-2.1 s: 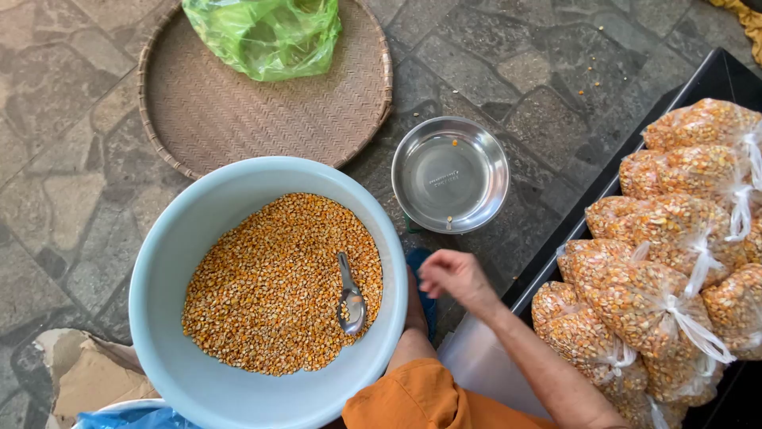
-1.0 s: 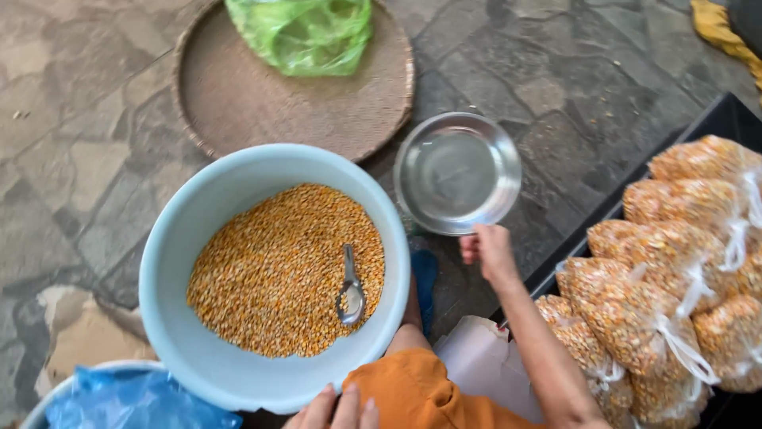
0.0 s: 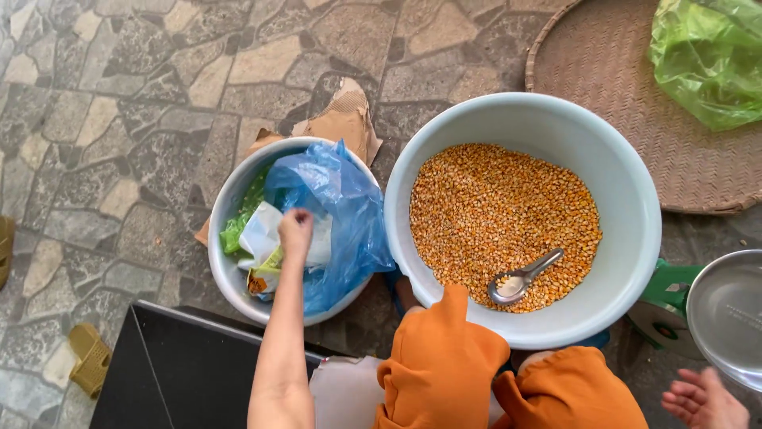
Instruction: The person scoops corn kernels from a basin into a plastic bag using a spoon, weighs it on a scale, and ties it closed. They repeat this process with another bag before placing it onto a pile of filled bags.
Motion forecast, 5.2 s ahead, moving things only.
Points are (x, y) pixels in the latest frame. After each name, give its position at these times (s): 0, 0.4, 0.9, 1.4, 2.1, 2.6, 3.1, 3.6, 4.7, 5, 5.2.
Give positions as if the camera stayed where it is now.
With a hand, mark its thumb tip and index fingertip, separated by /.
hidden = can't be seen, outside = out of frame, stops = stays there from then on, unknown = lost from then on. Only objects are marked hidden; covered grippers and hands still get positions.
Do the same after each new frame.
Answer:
metal spoon: (522, 278) (522, 278) (522, 278) (522, 278) (522, 278) (522, 278) (522, 278) (522, 278) (522, 278) (516, 267) (495, 267)
small translucent white plastic bag: (318, 243) (318, 243) (312, 236) (329, 268) (637, 227) (668, 207) (622, 182) (635, 168) (564, 112) (566, 115) (566, 118)
left hand: (310, 213)/(308, 209) (330, 232)/(328, 230) (326, 252)/(327, 250) (302, 215)/(306, 218) (577, 133)/(558, 133) (581, 155)/(562, 159) (550, 112)/(547, 112) (508, 146)/(514, 129) (465, 203)/(471, 173) (465, 208)/(472, 175) (463, 209)/(470, 177)
right hand: (712, 370)/(683, 376) (654, 368)/(642, 368) (633, 363)/(622, 361) (663, 339)/(654, 329) (608, 180)/(600, 162) (630, 159)/(632, 150) (594, 177)/(594, 157) (608, 160)/(613, 132) (568, 258)/(579, 235) (529, 255)/(541, 251) (516, 242)/(518, 244)

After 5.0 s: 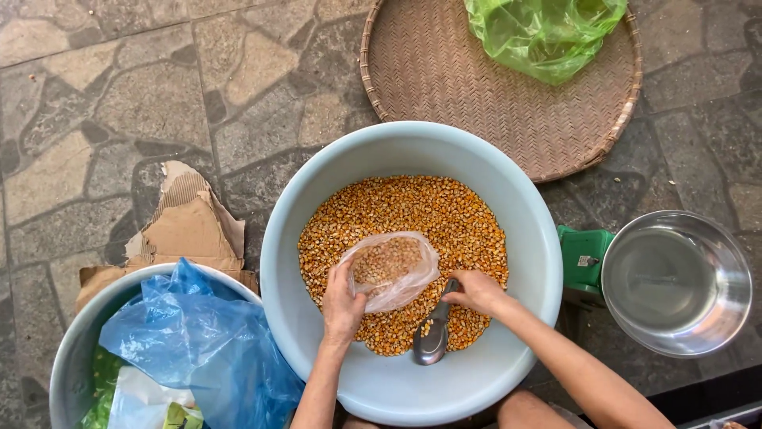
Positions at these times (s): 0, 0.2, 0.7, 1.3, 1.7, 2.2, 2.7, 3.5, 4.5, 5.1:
metal spoon: (436, 324) (416, 334) (460, 209) (396, 219) (398, 274) (421, 269) (422, 204) (406, 235) (408, 257) (387, 221)
small translucent white plastic bag: (391, 271) (390, 273) (385, 278) (397, 286) (391, 279) (395, 282) stops
left hand: (359, 295)/(350, 257) (357, 299)/(349, 261) (354, 310)/(350, 273) (365, 313)/(366, 279) (362, 302)/(348, 264) (362, 298)/(347, 262) (365, 301)/(355, 261) (367, 299)/(355, 263) (362, 300)/(351, 260) (370, 300)/(359, 260)
right hand: (443, 300)/(452, 286) (426, 291)/(430, 289) (485, 205)/(484, 202) (441, 219)/(430, 218) (439, 257)/(429, 260) (452, 274)/(443, 263) (452, 217)/(446, 207) (450, 237)/(436, 233) (453, 260)/(440, 247) (414, 223)/(406, 217)

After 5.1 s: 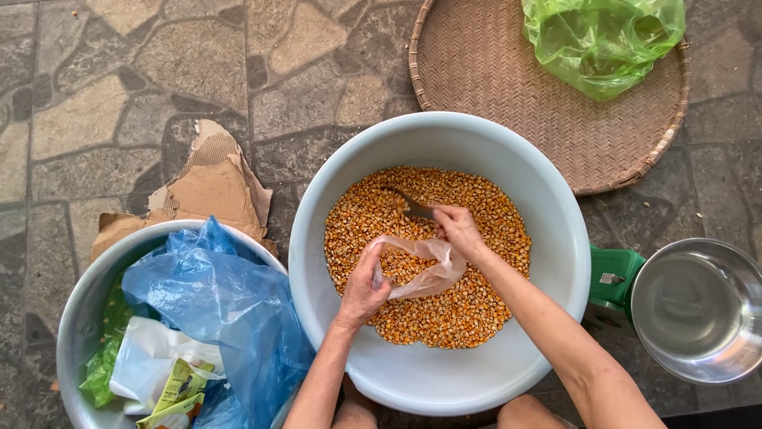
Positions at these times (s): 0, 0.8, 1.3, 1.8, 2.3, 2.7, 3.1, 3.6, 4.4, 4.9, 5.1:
metal spoon: (412, 206) (414, 237) (437, 252) (450, 237) (486, 189) (444, 224) (435, 217) (419, 261) (446, 252) (505, 196) (466, 208)
right hand: (437, 212)/(429, 205) (462, 236)/(446, 230) (461, 256)/(449, 251) (496, 260)/(484, 244) (511, 219)/(508, 203) (463, 229)/(454, 223) (472, 228)/(459, 219) (452, 260)/(437, 255) (486, 276)/(474, 258) (527, 226)/(524, 207) (490, 232)/(483, 218)

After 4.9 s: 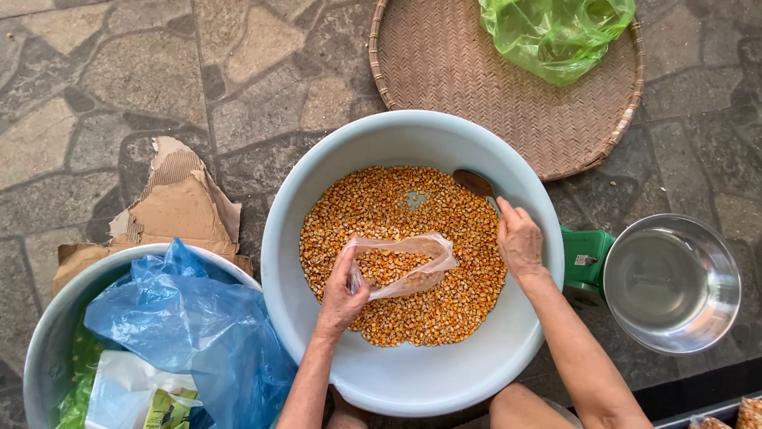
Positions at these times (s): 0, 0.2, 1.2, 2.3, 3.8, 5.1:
metal spoon: (479, 187) (442, 201) (406, 252) (437, 210) (400, 233) (461, 188)
right hand: (502, 215)/(498, 196) (467, 223)/(460, 210) (450, 253)/(434, 246) (481, 231)/(471, 216) (447, 236)/(429, 229) (494, 220)/(488, 201)

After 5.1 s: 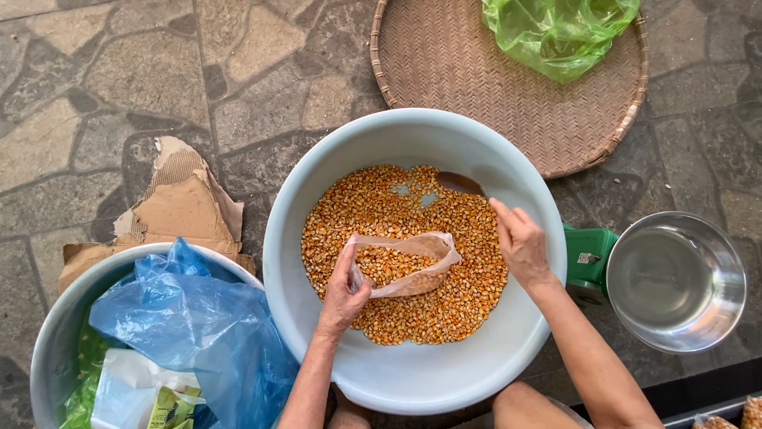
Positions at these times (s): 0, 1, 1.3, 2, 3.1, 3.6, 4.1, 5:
metal spoon: (464, 186) (414, 210) (412, 233) (429, 251) (414, 205) (408, 217) (415, 254) (417, 244)
right hand: (498, 219)/(492, 199) (453, 221)/(441, 212) (458, 237)/(443, 229) (465, 258)/(452, 248) (442, 218)/(432, 209) (442, 224)/(430, 215) (457, 254)/(440, 247) (470, 238)/(458, 242)

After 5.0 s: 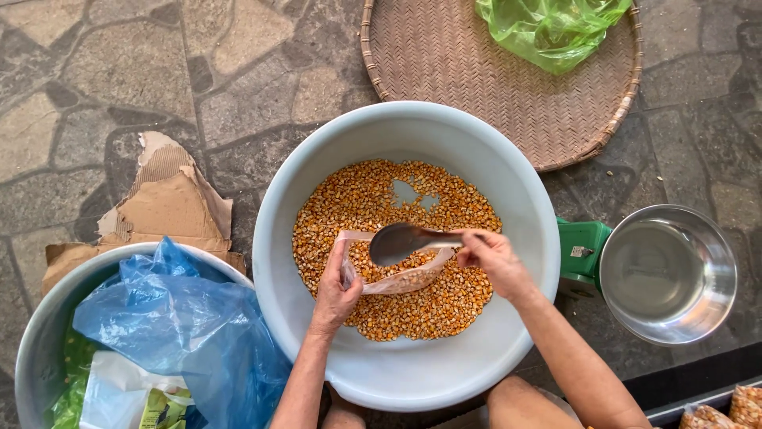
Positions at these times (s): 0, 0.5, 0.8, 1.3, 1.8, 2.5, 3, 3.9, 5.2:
metal spoon: (413, 241) (412, 252) (567, 284) outside outside outside (526, 337) (425, 279) (723, 338)
small translucent white plastic bag: (395, 267) (403, 277) (495, 310) outside outside (726, 354) (692, 346) (689, 341) (697, 352)
left hand: (355, 278)/(341, 235) (341, 267)/(347, 241) (409, 270)/(424, 245) (706, 316)/(742, 275) (709, 308)/(734, 282) (694, 314)/(708, 295) (668, 308)/(669, 291) (664, 304)/(661, 288) (671, 316)/(677, 282)
right hand: (467, 235)/(455, 239) (480, 251)/(469, 257) (655, 323)/(625, 321) outside outside outside (557, 352)/(546, 336) (457, 278)/(458, 274) outside

